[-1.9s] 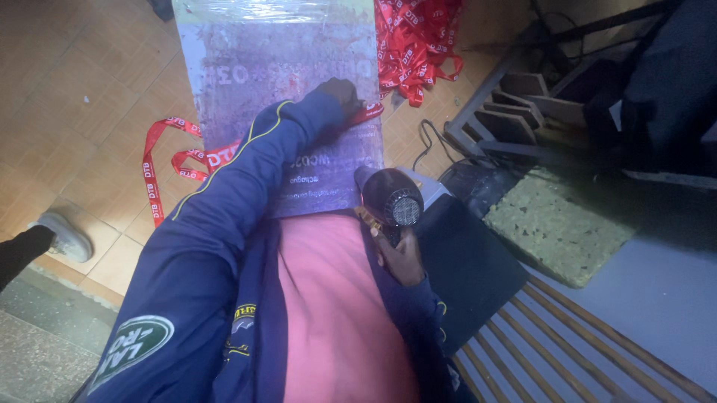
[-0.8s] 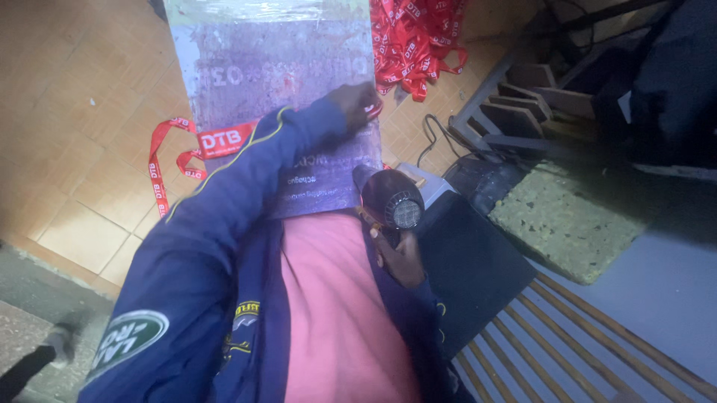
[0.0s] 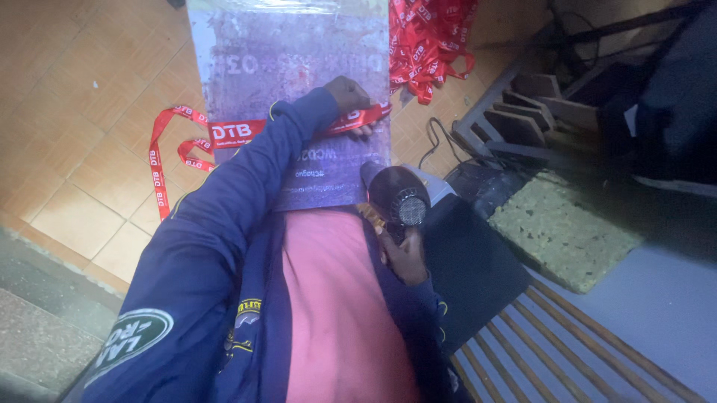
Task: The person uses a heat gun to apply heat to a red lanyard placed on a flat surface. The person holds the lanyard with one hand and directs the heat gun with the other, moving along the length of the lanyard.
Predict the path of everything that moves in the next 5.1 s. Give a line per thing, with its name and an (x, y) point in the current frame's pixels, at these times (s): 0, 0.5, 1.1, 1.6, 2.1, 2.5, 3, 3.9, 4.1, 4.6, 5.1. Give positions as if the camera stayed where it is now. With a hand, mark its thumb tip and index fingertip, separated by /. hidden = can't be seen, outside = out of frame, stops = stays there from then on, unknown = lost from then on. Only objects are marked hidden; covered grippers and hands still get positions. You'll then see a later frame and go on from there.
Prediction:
black heat gun: (398, 197) (395, 200) (398, 196) (397, 185) (327, 158) (347, 146) (315, 167) (336, 161) (300, 156) (351, 150) (331, 148)
red DTB lanyard ribbon: (241, 133) (246, 132) (243, 111) (300, 145) (279, 163) (268, 169) (262, 176) (259, 147) (249, 149) (258, 144) (262, 139)
left hand: (379, 104)/(375, 115) (369, 93)/(371, 88) (334, 119)/(342, 96) (292, 159)/(295, 149) (271, 169)/(273, 173) (238, 175)/(232, 180) (245, 196)/(231, 181) (204, 161)/(195, 149) (225, 156)/(215, 144) (221, 145)/(210, 137) (219, 141)/(202, 122)
right hand: (375, 226)/(378, 252) (374, 227)/(371, 235) (376, 226)/(386, 253) (379, 221)/(380, 218) (312, 203)/(320, 201) (335, 183)/(342, 170) (317, 218)/(319, 200) (327, 201)/(334, 193) (302, 201)/(306, 195) (345, 189)/(349, 181) (321, 188)/(335, 173)

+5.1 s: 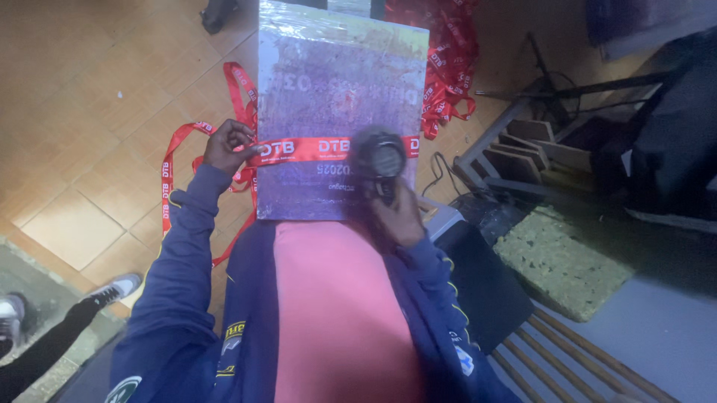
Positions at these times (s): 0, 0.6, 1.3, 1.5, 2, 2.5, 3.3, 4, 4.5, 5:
black heat gun: (378, 157) (391, 155) (358, 159) (387, 155) (359, 159) (374, 159) (355, 166) (367, 157) (395, 150) (404, 147)
left hand: (261, 147)/(248, 129) (245, 145)/(233, 134) (249, 142)/(238, 127) (242, 141)/(232, 127) (253, 153)/(246, 128) (264, 145)/(248, 120) (247, 144)/(235, 122) (262, 148)/(249, 121) (262, 150)/(250, 124) (255, 141)/(247, 119)
right hand: (367, 192)/(377, 180) (379, 186)/(390, 172) (352, 194)/(359, 178) (381, 187)/(385, 178) (355, 198)/(360, 190) (363, 200)/(367, 186) (349, 199)/(356, 187) (358, 193)/(364, 182) (382, 185)/(387, 178) (389, 185)/(398, 171)

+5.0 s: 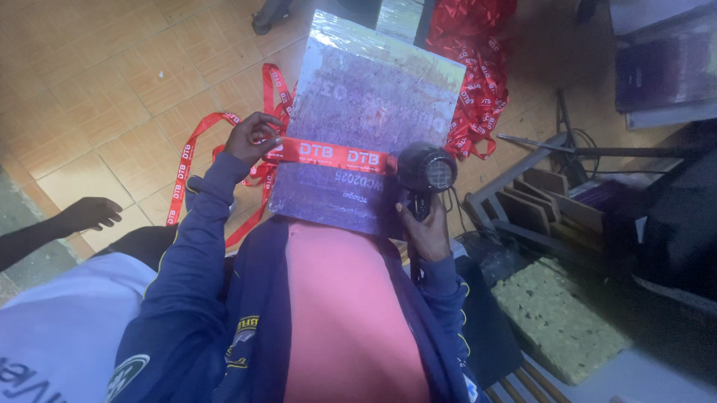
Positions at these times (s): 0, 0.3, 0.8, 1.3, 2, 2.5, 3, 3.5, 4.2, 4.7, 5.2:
black heat gun: (423, 171) (404, 174) (389, 175) (431, 180) (422, 170) (427, 177) (397, 173) (399, 181) (373, 176) (388, 179) (431, 183)
left hand: (282, 139)/(279, 118) (287, 137)/(283, 117) (288, 142)/(283, 117) (276, 138)/(274, 118) (284, 132)/(281, 112) (278, 132)/(275, 109) (282, 125)/(279, 103) (286, 131)/(283, 108) (286, 138)/(283, 113) (278, 145)/(273, 133) (283, 148)/(272, 138)
right hand: (403, 205)/(414, 193) (383, 215)/(391, 198) (374, 208)/(384, 187) (410, 209)/(420, 199) (393, 200)/(406, 190) (400, 205)/(409, 197) (372, 214)/(381, 197) (379, 214)/(389, 196) (354, 215)/(362, 189) (372, 219)/(380, 200) (411, 224)/(419, 208)

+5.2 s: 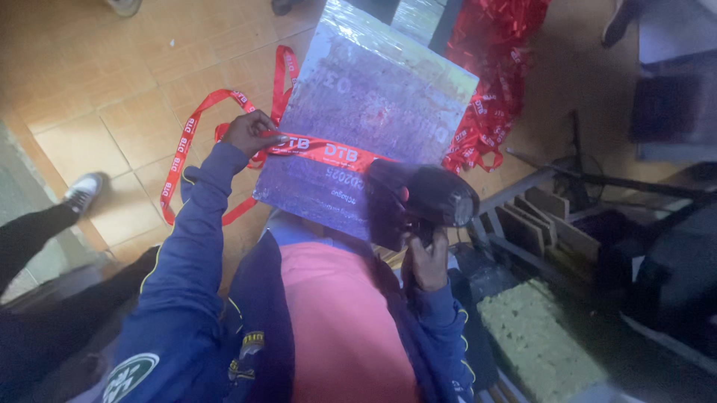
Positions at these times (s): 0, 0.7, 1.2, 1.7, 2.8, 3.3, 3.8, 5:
black heat gun: (431, 197) (400, 200) (392, 186) (386, 181) (375, 175) (357, 173) (396, 182) (335, 175)
red DTB lanyard ribbon: (316, 149) (301, 146) (298, 149) (304, 147) (302, 148) (304, 149) (305, 148) (286, 147)
left hand: (284, 139)/(274, 127) (275, 133)/(272, 123) (279, 146)/(273, 132) (275, 135)/(272, 124) (276, 130)/(269, 125) (278, 129)/(270, 127) (273, 127)/(265, 130) (232, 122)/(230, 122)
right hand: (405, 236)/(415, 220) (369, 232)/(382, 218) (361, 219)/(366, 218) (367, 215)/(369, 214) (348, 210)/(354, 208) (333, 208)/(341, 207) (371, 215)/(378, 210) (314, 216)/(323, 207)

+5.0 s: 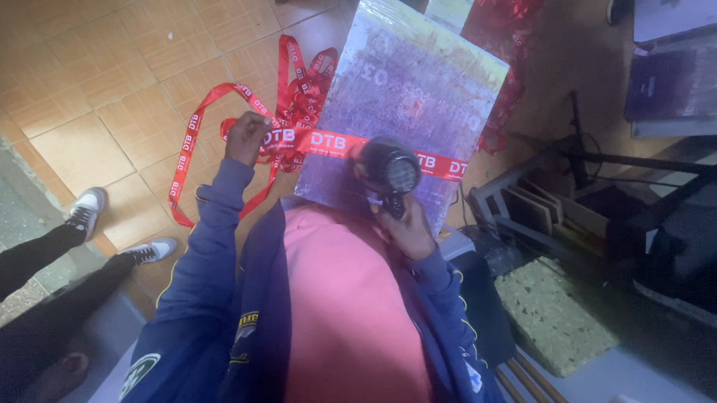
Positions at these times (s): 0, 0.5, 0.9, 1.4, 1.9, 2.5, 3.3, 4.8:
black heat gun: (388, 171) (441, 177) (437, 173) (445, 167) (447, 172) (420, 175) (424, 173) (432, 177)
red DTB lanyard ribbon: (323, 143) (349, 145) (352, 147) (341, 146) stops
left hand: (270, 121)/(267, 121) (357, 146)/(321, 91) (351, 151)/(318, 93) (314, 142)/(300, 140) (281, 124)/(275, 131) (314, 137)/(307, 125) (314, 129)/(305, 127) (317, 135)/(310, 129)
right hand: (370, 212)/(376, 203) (418, 208)/(425, 206) (409, 208)/(414, 203) (418, 205)/(422, 195) (421, 207)/(427, 198) (396, 213)/(403, 207) (398, 211)/(404, 204) (402, 206)/(409, 206)

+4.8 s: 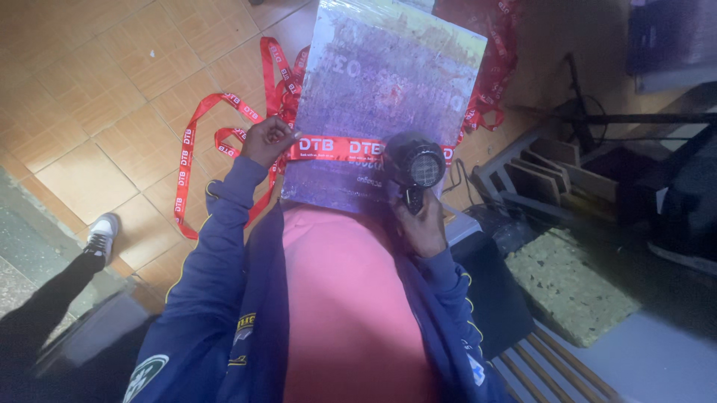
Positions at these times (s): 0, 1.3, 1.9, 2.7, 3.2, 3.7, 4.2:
black heat gun: (413, 165) (456, 176) (469, 183) (420, 172) (427, 164) (448, 172) (450, 193)
red DTB lanyard ribbon: (323, 148) (347, 150) (351, 152) (333, 147) (344, 150) (341, 154) (333, 158)
left hand: (298, 136)/(290, 131) (320, 138)/(292, 116) (316, 139)/(304, 123) (307, 142)/(299, 132) (318, 138)/(309, 130) (304, 132)/(297, 127) (299, 134)/(292, 131)
right hand: (388, 198)/(395, 197) (434, 210)/(442, 210) (448, 222)/(452, 206) (392, 209)/(399, 197) (394, 203)/(397, 187) (426, 205)/(431, 216) (428, 228)/(427, 236)

